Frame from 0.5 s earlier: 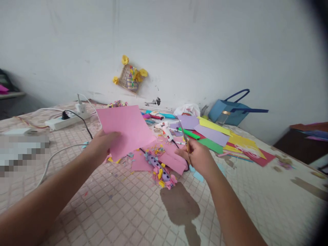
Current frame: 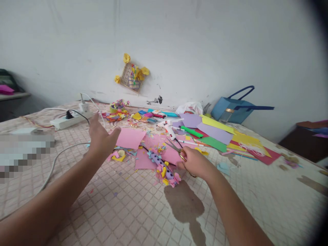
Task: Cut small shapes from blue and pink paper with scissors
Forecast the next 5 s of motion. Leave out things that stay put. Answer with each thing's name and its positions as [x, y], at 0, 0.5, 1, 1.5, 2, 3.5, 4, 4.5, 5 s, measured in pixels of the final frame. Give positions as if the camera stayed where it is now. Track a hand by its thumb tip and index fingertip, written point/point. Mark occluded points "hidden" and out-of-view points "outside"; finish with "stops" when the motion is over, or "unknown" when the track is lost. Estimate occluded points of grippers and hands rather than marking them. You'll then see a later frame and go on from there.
gold-handled scissors: [181, 153] [184, 152] [185, 146] [184, 147] [181, 148] [182, 148] [184, 147] [182, 149] [174, 156]
pink paper strip: [172, 155] [163, 165] [162, 162] [160, 157] [160, 162] [161, 161] [162, 159] [163, 161] [160, 167]
right hand: [181, 163]/[185, 159] [170, 163]/[177, 161] [173, 149]/[176, 157] [171, 156]/[171, 155] [171, 157]/[172, 157] [169, 163]/[175, 159] [172, 163]/[177, 157] [170, 163]/[176, 158] [164, 167]/[167, 162]

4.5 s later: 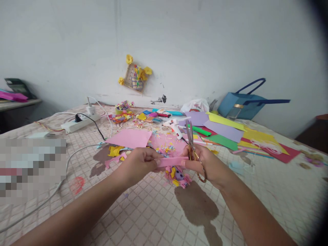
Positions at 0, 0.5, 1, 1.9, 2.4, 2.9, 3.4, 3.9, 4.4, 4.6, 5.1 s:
gold-handled scissors: [192, 148] [183, 157] [181, 162] [191, 149] [180, 162] [194, 145] [196, 152] [179, 161] [180, 177] [181, 178] [177, 175]
pink paper strip: [172, 162] [170, 168] [169, 171] [162, 174] [171, 181] [171, 147] [178, 147] [164, 134] [153, 132] [173, 131] [176, 148]
left hand: [164, 163]/[164, 165] [165, 170]/[168, 151] [168, 165]/[165, 175] [160, 158]/[146, 165] [163, 164]/[150, 171] [148, 148]/[153, 152] [169, 163]/[167, 164] [159, 151]/[153, 159] [153, 149]/[150, 153] [159, 153]/[156, 157] [170, 165]/[163, 170]
right hand: [180, 163]/[186, 158] [174, 168]/[177, 163] [172, 169]/[175, 167] [176, 163]/[182, 159] [168, 185]/[174, 174] [178, 160]/[181, 155] [177, 154]/[178, 154] [164, 167]/[172, 168] [168, 187]/[174, 185] [167, 184]/[173, 184] [165, 185]/[169, 182]

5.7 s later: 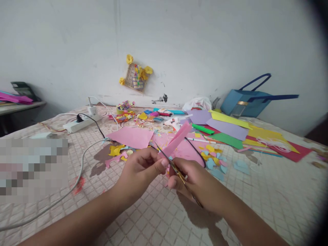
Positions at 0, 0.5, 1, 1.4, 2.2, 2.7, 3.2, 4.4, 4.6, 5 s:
pink paper strip: [175, 141] [178, 141] [176, 141] [176, 139] [168, 134] [162, 134] [158, 137] [155, 139] stops
left hand: [170, 161]/[163, 166] [167, 159]/[163, 163] [163, 156]/[160, 164] [164, 157]/[161, 163] [166, 160]/[165, 167] [166, 159]/[163, 163] [159, 156]/[160, 162] [163, 158]/[162, 168] [163, 158]/[162, 167] [159, 153]/[158, 161]

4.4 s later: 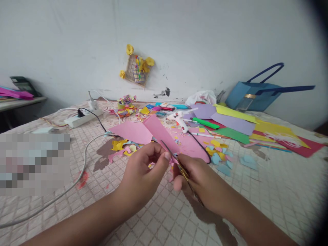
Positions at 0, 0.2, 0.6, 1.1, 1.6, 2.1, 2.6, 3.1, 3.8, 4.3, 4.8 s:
gold-handled scissors: [181, 169] [182, 170] [181, 170] [181, 171] [181, 169] [181, 167] [182, 169] [179, 171] [180, 171] [197, 149] [232, 133]
pink paper strip: [160, 133] [160, 133] [158, 134] [157, 137] [155, 141] [155, 146] [156, 150] [156, 156] [156, 158] [179, 138] [234, 111]
left hand: [168, 153]/[167, 163] [168, 154]/[168, 162] [165, 148]/[163, 156] [164, 148]/[164, 157] [168, 153]/[168, 156] [168, 153]/[171, 157] [171, 154]/[175, 159] [171, 158]/[173, 165] [170, 160]/[172, 170] [190, 143]/[186, 154] [240, 124]/[232, 126]
right hand: [170, 176]/[177, 177] [169, 178]/[177, 177] [172, 174]/[179, 179] [168, 177]/[178, 178] [171, 176]/[178, 178] [175, 173]/[178, 179] [172, 177]/[177, 179] [158, 182]/[169, 180] [161, 180]/[167, 176] [182, 164]/[179, 164] [241, 125]/[210, 136]

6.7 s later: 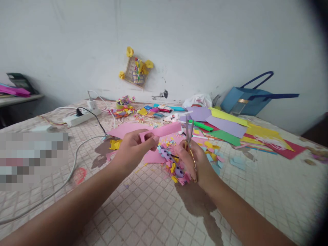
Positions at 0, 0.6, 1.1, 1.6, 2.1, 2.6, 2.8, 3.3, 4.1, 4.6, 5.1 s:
gold-handled scissors: [182, 154] [175, 161] stops
pink paper strip: [162, 131] [170, 136] [174, 140] [174, 140] [173, 139] [173, 137] [173, 137] [172, 136] [172, 137] [168, 135] [166, 137]
left hand: [159, 138]/[157, 148] [164, 143]/[161, 153] [168, 146]/[164, 155] [167, 146]/[164, 153] [161, 143]/[161, 149] [162, 145]/[160, 151] [162, 145]/[160, 151] [163, 148]/[161, 153] [165, 150]/[163, 156] [167, 153]/[165, 159] [162, 145]/[161, 151]

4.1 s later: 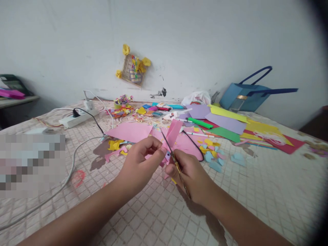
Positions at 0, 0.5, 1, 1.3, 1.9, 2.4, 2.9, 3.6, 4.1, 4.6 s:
pink paper strip: [172, 135] [168, 134] [165, 136] [164, 137] [161, 138] [160, 139] [160, 140] [161, 141] [161, 141] [162, 143]
left hand: [165, 149]/[163, 156] [168, 152]/[166, 159] [162, 145]/[161, 151] [163, 145]/[162, 153] [165, 147]/[163, 154] [165, 148]/[164, 154] [162, 143]/[159, 152] [164, 144]/[159, 155] [166, 147]/[163, 155] [167, 149]/[167, 153]
right hand: [164, 165]/[175, 170] [164, 164]/[174, 170] [162, 167]/[177, 172] [161, 167]/[174, 171] [161, 167]/[175, 172] [161, 168]/[175, 172] [159, 171]/[175, 173] [160, 170]/[175, 174] stops

